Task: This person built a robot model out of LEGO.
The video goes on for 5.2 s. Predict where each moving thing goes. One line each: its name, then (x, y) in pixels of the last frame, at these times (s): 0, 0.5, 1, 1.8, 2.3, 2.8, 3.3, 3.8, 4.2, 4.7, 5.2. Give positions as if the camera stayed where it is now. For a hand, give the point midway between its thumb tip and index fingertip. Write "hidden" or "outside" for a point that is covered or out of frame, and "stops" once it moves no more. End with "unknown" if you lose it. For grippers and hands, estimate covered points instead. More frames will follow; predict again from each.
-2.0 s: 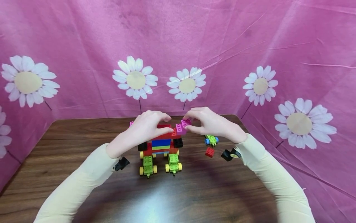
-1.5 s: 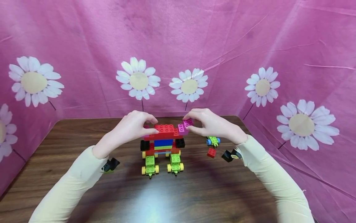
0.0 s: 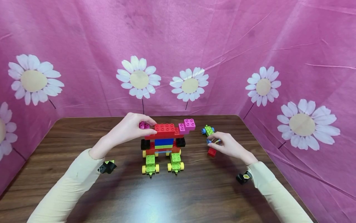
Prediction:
small red square brick: (212, 152) (212, 151) (209, 142) (188, 111) (172, 118) (164, 122) (164, 123) stops
right hand: (212, 144) (215, 154) (213, 143) (192, 112) (175, 119) (167, 123) (168, 125) (168, 127) stops

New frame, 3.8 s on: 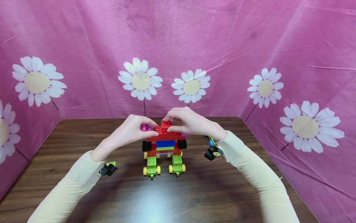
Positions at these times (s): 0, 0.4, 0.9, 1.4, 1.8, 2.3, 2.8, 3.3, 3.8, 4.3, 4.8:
small lime green square brick: (112, 164) (112, 164) (112, 164) (112, 164) (112, 164) (112, 164) (112, 164) (112, 164) (112, 164) (113, 163) (119, 149)
left hand: (160, 133) (160, 133) (160, 133) (160, 133) (160, 133) (160, 133) (160, 133) (147, 131) (124, 158) (115, 168) (121, 150)

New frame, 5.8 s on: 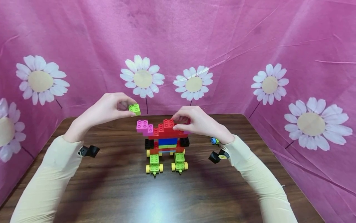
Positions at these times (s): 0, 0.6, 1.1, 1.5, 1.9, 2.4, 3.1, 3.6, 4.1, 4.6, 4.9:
small lime green square brick: (135, 110) (161, 114) (167, 119) stops
left hand: (137, 110) (164, 115) (170, 120) (173, 122) (173, 121) (173, 121) (172, 121) (169, 121) (169, 122) (169, 122) (173, 120)
right hand: (176, 126) (179, 127) (181, 128) (180, 129) stops

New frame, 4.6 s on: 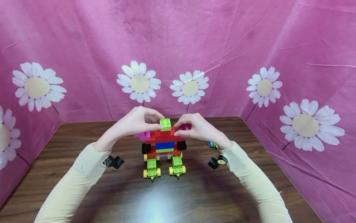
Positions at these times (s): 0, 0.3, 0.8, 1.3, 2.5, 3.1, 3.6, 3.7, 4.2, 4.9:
left hand: (166, 125) (169, 124) (171, 124) (171, 124) (165, 125) (165, 125) (164, 125) (164, 125) (163, 126) (155, 132)
right hand: (177, 134) (177, 134) (178, 134) (178, 134) (178, 134) (178, 134) (179, 130) (183, 127) (207, 119) (219, 133)

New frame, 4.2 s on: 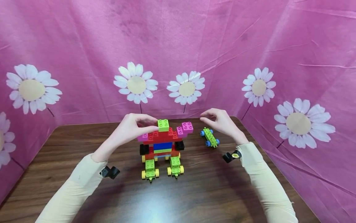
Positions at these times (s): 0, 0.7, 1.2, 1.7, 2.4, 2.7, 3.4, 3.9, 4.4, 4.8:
lime green car base with blue wheels: (210, 138) (210, 138) (208, 137) (207, 137) (207, 135) (204, 127) (200, 104) (186, 105) (169, 114) (164, 117)
left hand: (160, 127) (152, 133) (148, 136) (148, 136) (148, 136) (148, 135) (148, 133) stops
right hand: (204, 119) (215, 132) (214, 138) (213, 137) (213, 135) (213, 126) (210, 104) (191, 105) (172, 113) (166, 116)

